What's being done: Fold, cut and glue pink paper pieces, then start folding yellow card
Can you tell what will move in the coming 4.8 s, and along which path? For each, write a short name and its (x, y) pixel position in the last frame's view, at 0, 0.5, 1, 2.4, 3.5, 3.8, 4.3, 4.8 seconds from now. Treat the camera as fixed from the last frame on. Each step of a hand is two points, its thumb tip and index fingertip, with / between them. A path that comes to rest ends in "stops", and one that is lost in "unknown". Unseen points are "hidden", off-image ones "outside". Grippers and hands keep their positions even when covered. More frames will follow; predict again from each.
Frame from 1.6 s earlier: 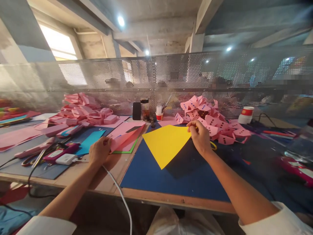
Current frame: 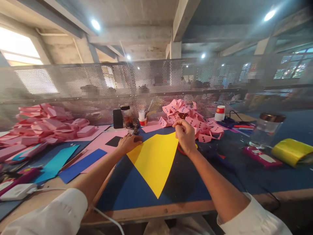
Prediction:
yellow card sheet: (156, 161) (156, 160) (152, 160) (141, 156) (145, 168) (149, 163) (155, 153) (153, 156)
small brown paper piece: (136, 140) (134, 140) (123, 139) (111, 150) stops
left hand: (138, 141)/(136, 138) (136, 138)/(134, 135) (126, 134)/(124, 132) (133, 176)/(137, 172) (137, 220)/(147, 203) (142, 191)/(154, 176) (151, 172)/(163, 161) (156, 181)/(169, 170)
right hand: (177, 126)/(174, 128) (176, 126)/(174, 128) (174, 128)/(172, 129) (168, 166)/(166, 157) (176, 188)/(171, 183) (176, 187)/(172, 183) (179, 179)/(178, 183) (177, 182)/(176, 181)

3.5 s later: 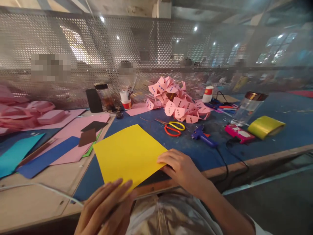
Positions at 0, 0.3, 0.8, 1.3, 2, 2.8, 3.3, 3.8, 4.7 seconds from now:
yellow card sheet: (128, 154) (132, 149) (140, 137) (137, 140) (135, 140) (135, 139) (136, 138) stops
left hand: (121, 204)/(130, 189) (125, 177)/(136, 162) (135, 157)/(148, 145) (142, 165)/(155, 153) (149, 164)/(154, 145) (149, 162)/(151, 144) (149, 164)/(151, 143) unknown
right hand: (163, 168)/(157, 164) (162, 168)/(158, 164) (165, 160)/(164, 164) (163, 163)/(162, 162) (170, 163)/(165, 148) (170, 161)/(165, 149) (171, 160)/(166, 150) (173, 157)/(167, 149) (178, 156)/(172, 149)

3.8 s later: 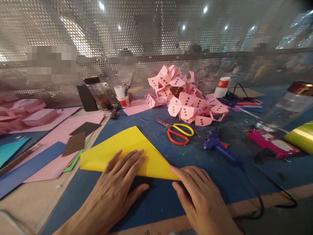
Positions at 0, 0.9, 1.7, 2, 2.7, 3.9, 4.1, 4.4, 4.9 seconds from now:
yellow card sheet: (127, 152) (129, 151) (130, 151) (130, 151) (130, 151) (132, 151) (134, 152) (132, 152) (132, 151)
right hand: (178, 182)/(170, 169) (186, 181)/(178, 170) (189, 181)/(183, 172) (189, 181)/(182, 173) (189, 181)/(182, 173) (196, 182)/(186, 172) (195, 183)/(183, 172) (181, 191)/(169, 175) (181, 195)/(170, 179)

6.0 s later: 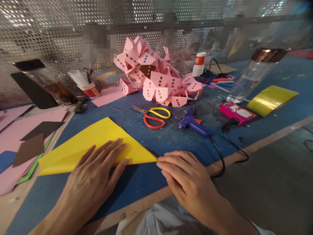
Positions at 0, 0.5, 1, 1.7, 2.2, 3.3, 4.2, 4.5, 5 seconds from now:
right hand: (166, 171)/(156, 164) (169, 170)/(159, 162) (170, 169)/(158, 164) (169, 169)/(157, 164) (163, 171)/(152, 162) (144, 188)/(137, 170) (147, 187)/(140, 169) (152, 182)/(144, 168) (154, 177)/(146, 166)

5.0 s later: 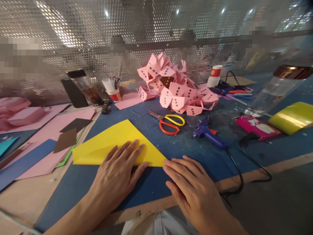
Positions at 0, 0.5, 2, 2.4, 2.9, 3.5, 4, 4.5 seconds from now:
right hand: (170, 180)/(163, 169) (173, 179)/(164, 167) (175, 178)/(166, 167) (168, 184)/(159, 169) (151, 196)/(147, 170) (153, 197)/(148, 170) (151, 200)/(147, 170) (151, 197)/(148, 167)

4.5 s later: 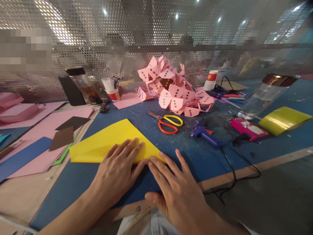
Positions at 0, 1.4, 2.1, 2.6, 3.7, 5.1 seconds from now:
left hand: (145, 162)/(143, 144) (145, 161)/(143, 144) (146, 161)/(143, 144) (147, 161)/(143, 145) (141, 160)/(142, 144) (138, 191)/(144, 166)
right hand: (151, 193)/(148, 164) (160, 179)/(152, 167) (179, 173)/(172, 167) (158, 162)/(158, 163) (160, 161)/(158, 162) (161, 161)/(158, 163)

